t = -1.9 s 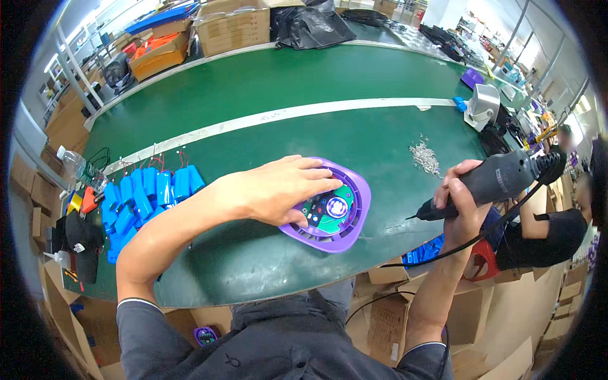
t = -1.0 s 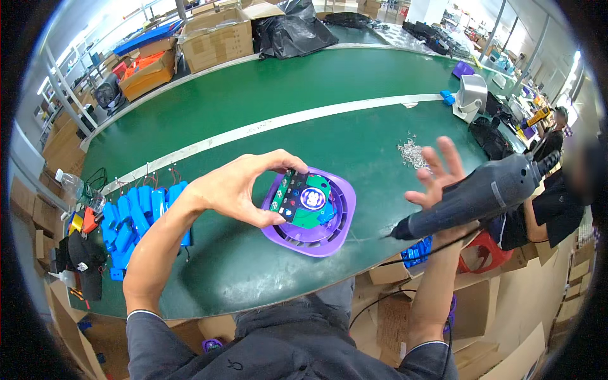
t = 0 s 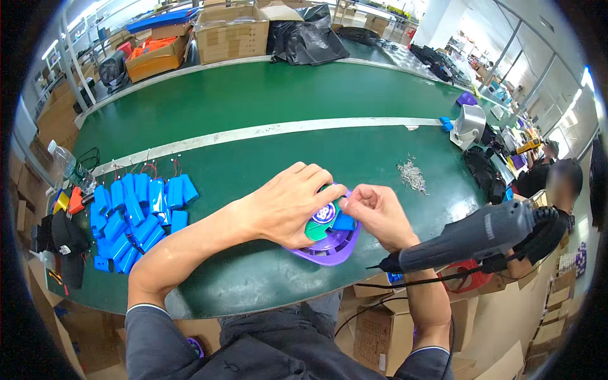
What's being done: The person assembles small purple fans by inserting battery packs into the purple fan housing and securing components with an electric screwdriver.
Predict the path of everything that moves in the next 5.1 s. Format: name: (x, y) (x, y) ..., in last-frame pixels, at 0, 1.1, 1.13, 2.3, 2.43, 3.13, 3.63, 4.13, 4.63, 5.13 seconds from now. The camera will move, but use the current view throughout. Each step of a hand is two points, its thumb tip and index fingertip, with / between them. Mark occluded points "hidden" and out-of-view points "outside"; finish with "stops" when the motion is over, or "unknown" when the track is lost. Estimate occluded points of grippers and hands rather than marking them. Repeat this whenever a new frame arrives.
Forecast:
purple fan housing with white blades: (325, 233) (321, 208) (321, 208) (317, 207) (316, 203) (330, 200) (330, 200) (321, 201) (324, 201) (332, 200)
black electric screwdriver: (465, 237) (465, 237) (465, 237) (462, 190) (462, 195) (420, 194) (418, 192) (413, 189) (422, 186) (418, 192)
purple fan shroud ring: hidden hidden hidden (321, 198) (322, 193) (331, 188) stops
left hand: (317, 227)/(336, 186) (163, 174)/(153, 161) (157, 176)/(146, 165) (282, 191)/(299, 203) (281, 190)/(286, 201) (332, 208)/(332, 161) (334, 207)/(331, 162) (327, 212)/(327, 166) (327, 211)/(331, 164) (335, 210)/(334, 166)
right hand: (349, 199)/(352, 207) (434, 171)/(404, 152) (439, 178)/(409, 155) (428, 206)/(455, 168) (427, 210)/(443, 161) (379, 195)/(384, 172) (382, 194)/(383, 169) (360, 194)/(368, 171) (362, 192)/(370, 169) (381, 193)/(389, 171)

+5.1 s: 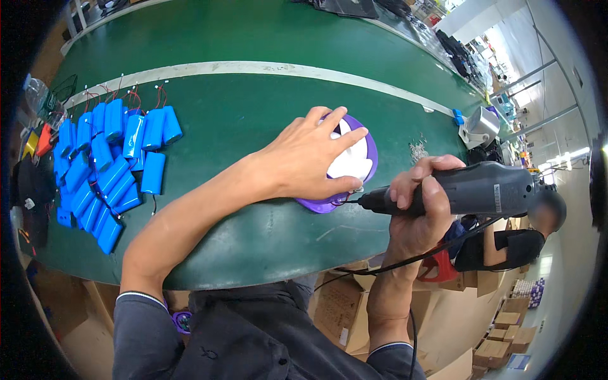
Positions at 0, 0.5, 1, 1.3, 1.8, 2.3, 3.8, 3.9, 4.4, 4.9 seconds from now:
purple fan housing with white blades: (344, 166) (347, 165) (346, 168) (334, 176) (338, 188) (340, 189) (326, 188) (332, 185) (325, 188) (328, 187)
black electric screwdriver: (458, 191) (452, 184) (454, 189) (482, 211) (471, 206) (463, 199) (470, 208) (480, 212) (460, 189) (455, 178)
purple fan shroud ring: (350, 157) (351, 158) (352, 161) (343, 168) (351, 184) (352, 184) (338, 184) (345, 181) (337, 185) (338, 184)
left hand: (351, 182)/(360, 129) (351, 186)/(364, 132) (347, 188)/(363, 135) (330, 192)/(366, 144) (340, 212)/(377, 163) (339, 211)/(378, 165) (296, 211)/(351, 200) (317, 221)/(377, 196) (315, 210)/(367, 169) (318, 210)/(367, 171)
right hand: (429, 183)/(439, 159) (421, 175)/(431, 157) (413, 182)/(425, 171) (464, 205)/(470, 183) (433, 197)/(449, 176) (426, 191)/(441, 172) (432, 204)/(446, 185) (444, 207)/(453, 184) (425, 179)/(437, 161) (417, 170)/(428, 156)

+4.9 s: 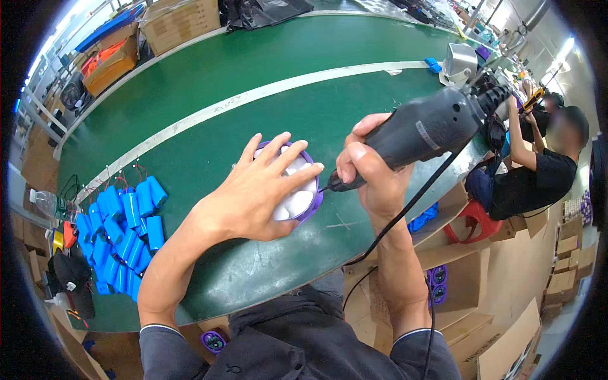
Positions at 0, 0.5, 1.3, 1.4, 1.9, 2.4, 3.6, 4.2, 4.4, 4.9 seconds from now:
purple fan housing with white blades: (295, 195) (294, 193) (270, 197) (263, 201) (269, 196) (274, 199) (281, 193) (282, 191) (278, 191) (242, 179)
black electric screwdriver: (410, 135) (392, 122) (423, 138) (412, 138) (427, 131) (392, 135) (389, 141) (387, 141) (423, 144) (467, 166)
purple fan shroud ring: (295, 190) (292, 189) (266, 191) (258, 195) (267, 192) (273, 194) (280, 189) (281, 185) (276, 185) (241, 175)
left hand: (287, 220)/(318, 167) (303, 227)/(324, 160) (252, 232)/(295, 190) (246, 239)/(285, 200) (261, 229)/(291, 167) (271, 224)/(296, 170) (278, 223)/(302, 167) (282, 221)/(298, 174) (284, 222)/(294, 171) (291, 207)/(291, 197)
right hand: (349, 148)/(359, 127) (333, 147)/(342, 120) (352, 153)/(367, 124) (342, 155)/(355, 126) (352, 147)/(361, 119) (313, 161)/(324, 131) (322, 155)/(331, 133) (304, 175)/(308, 156) (356, 155)/(371, 120) (414, 183)/(418, 146)

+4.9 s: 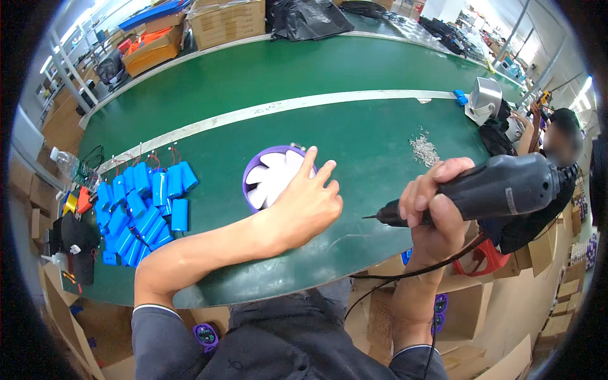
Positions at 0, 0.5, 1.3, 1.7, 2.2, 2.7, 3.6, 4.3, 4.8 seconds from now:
purple fan housing with white blades: (274, 180) (297, 200) (295, 190) (297, 165) (322, 161) (328, 171) (331, 170) (326, 168) (316, 178)
black electric screwdriver: (480, 191) (498, 224) (486, 172) stops
purple fan shroud ring: (274, 177) (296, 192) (298, 182) (303, 151) (329, 150) (335, 160) (337, 160) (339, 158) (316, 171)
left hand: (319, 213)/(320, 203) (364, 143)/(365, 143) (285, 159)/(293, 151) (271, 122)/(283, 117) (310, 182)/(281, 114) (341, 194)/(350, 126) (342, 188)/(349, 123) (335, 190)/(350, 129) (312, 204)/(340, 141)
right hand: (437, 198)/(443, 169) (486, 261)/(468, 196) (313, 222)/(317, 147) (312, 180)/(317, 102) (385, 134)/(381, 125) (365, 178)/(366, 171) (358, 181)/(361, 177) (376, 170)/(379, 170) (402, 157)/(403, 153)

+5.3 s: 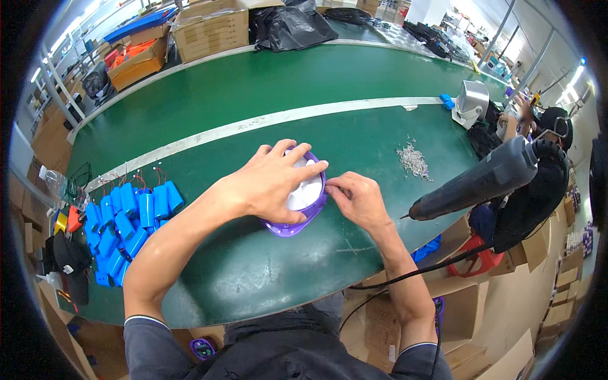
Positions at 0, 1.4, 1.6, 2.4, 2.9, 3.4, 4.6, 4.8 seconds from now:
purple fan housing with white blades: (298, 198) (271, 205) (271, 205) (271, 205) (280, 187) (241, 106) (201, 111) (201, 111)
purple fan shroud ring: (300, 188) (306, 180) (302, 157) (300, 185) (295, 175) hidden (202, 91) (202, 91)
left hand: (297, 215)/(324, 164) (306, 205)/(330, 147) (310, 171)/(319, 112) (303, 223)/(317, 144) (280, 211)/(277, 144) (242, 70)/(243, 96) (68, 238)/(54, 222) (74, 314)/(66, 312)
right hand: (330, 189)/(331, 184) (393, 172)/(395, 167) (401, 171)/(406, 160) (372, 183)/(378, 164) (317, 201)/(331, 150) (279, 76)/(270, 96) (230, 161)/(215, 126) (241, 172)/(223, 140)

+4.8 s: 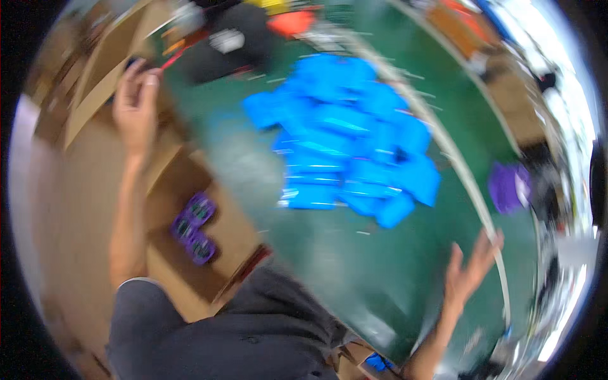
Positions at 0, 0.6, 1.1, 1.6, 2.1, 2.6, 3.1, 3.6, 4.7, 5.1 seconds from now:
purple fan housing with circuit board: hidden (192, 199) (192, 199) (192, 199) (184, 197) (209, 200) (153, 219) (290, 334) (462, 296) (455, 289)
left hand: (159, 80)/(150, 63) (210, 254)/(209, 255) (231, 242)/(233, 242) (251, 243)/(256, 243) (204, 231)/(206, 233) (209, 220)/(211, 220) (158, 225)/(158, 222) (183, 288)/(189, 232) (443, 279)/(439, 272) (443, 261)/(432, 253)
right hand: (458, 248)/(485, 229) (313, 300)/(352, 257) (303, 291)/(320, 255) (292, 293)/(325, 264) (275, 299)/(298, 250) (244, 289)/(274, 258) (251, 271)/(256, 232) (380, 325)/(435, 318) (431, 330)/(462, 326) (435, 366)/(446, 363)

